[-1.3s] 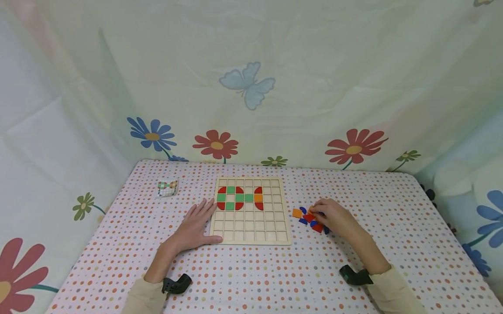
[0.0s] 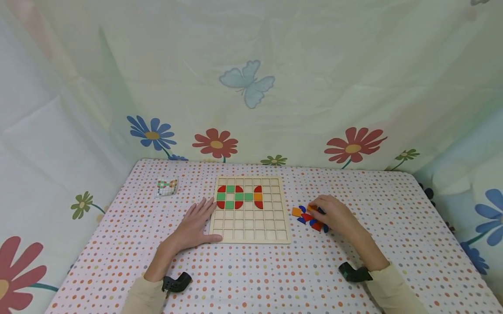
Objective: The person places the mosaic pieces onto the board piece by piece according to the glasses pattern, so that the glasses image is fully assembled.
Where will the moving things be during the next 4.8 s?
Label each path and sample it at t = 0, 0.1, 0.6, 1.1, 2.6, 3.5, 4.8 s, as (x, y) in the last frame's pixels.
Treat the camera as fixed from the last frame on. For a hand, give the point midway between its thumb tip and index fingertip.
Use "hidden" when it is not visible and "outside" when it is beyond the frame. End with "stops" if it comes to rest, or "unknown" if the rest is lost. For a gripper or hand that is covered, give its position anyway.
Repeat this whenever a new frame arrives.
orange square tile: (312, 208) (311, 206) (275, 201) (267, 205) stops
right hand: (321, 210) (319, 208) (286, 204) (278, 207) (304, 205) (316, 221) (314, 217)

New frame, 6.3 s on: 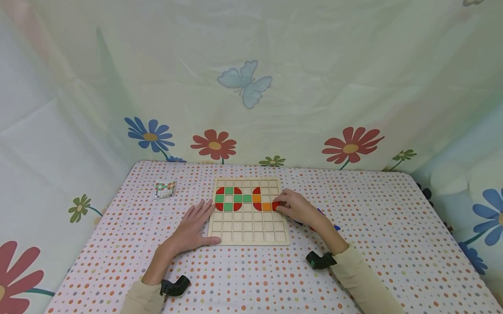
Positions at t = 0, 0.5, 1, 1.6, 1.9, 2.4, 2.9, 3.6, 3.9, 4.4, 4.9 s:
orange square tile: (296, 213) (296, 213) (296, 213) (296, 213) (296, 213) (295, 213) (295, 213) (295, 213) (295, 212) (285, 203) (276, 197)
right hand: (285, 206) (286, 206) (285, 208) (294, 201) (305, 201) (307, 216) (305, 219) (305, 219) (305, 219) (294, 205) (285, 201)

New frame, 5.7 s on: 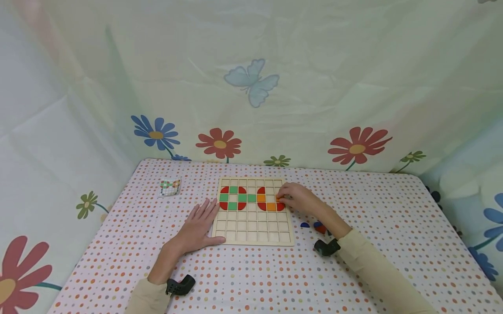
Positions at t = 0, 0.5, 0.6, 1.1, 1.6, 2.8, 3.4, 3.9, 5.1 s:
red quarter-circle tile: (321, 229) (321, 229) (321, 229) (321, 229) (321, 229) (320, 229) (320, 229) (321, 230) (281, 190)
right hand: (289, 201) (290, 202) (290, 202) (303, 199) (328, 209) (336, 236) (336, 238) (331, 235) (292, 188)

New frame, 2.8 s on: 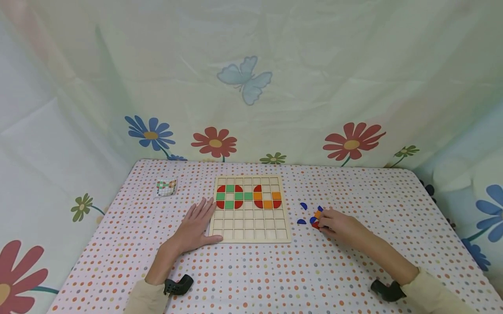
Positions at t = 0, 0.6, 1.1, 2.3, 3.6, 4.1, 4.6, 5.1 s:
red quarter-circle tile: (317, 225) (316, 225) (317, 226) (277, 187) stops
right hand: (333, 232) (333, 233) (328, 231) (289, 186) (283, 186) (299, 188) (331, 215) (330, 216)

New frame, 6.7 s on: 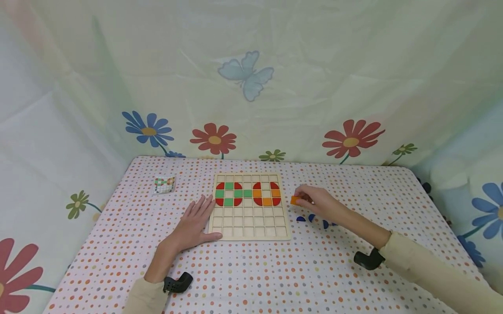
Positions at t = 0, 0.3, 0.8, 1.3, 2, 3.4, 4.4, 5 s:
orange square tile: (296, 201) (280, 191) (265, 184) stops
right hand: (307, 201) (291, 191) (276, 184) (276, 184) (275, 186) (342, 224) (344, 228) (343, 228)

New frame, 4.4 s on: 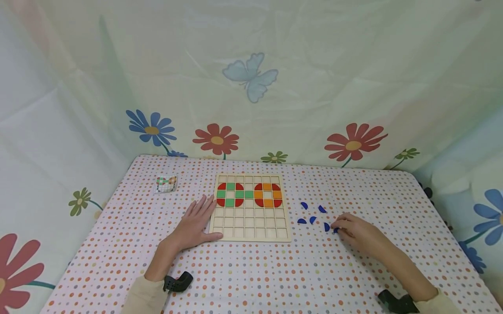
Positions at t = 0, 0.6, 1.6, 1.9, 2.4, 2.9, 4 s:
blue semicircle tile: (336, 229) (335, 228) (335, 230) (334, 230) (336, 231) (315, 219) (279, 212)
right hand: (345, 232) (344, 231) (344, 234) (344, 234) (344, 233) (322, 224) (286, 216)

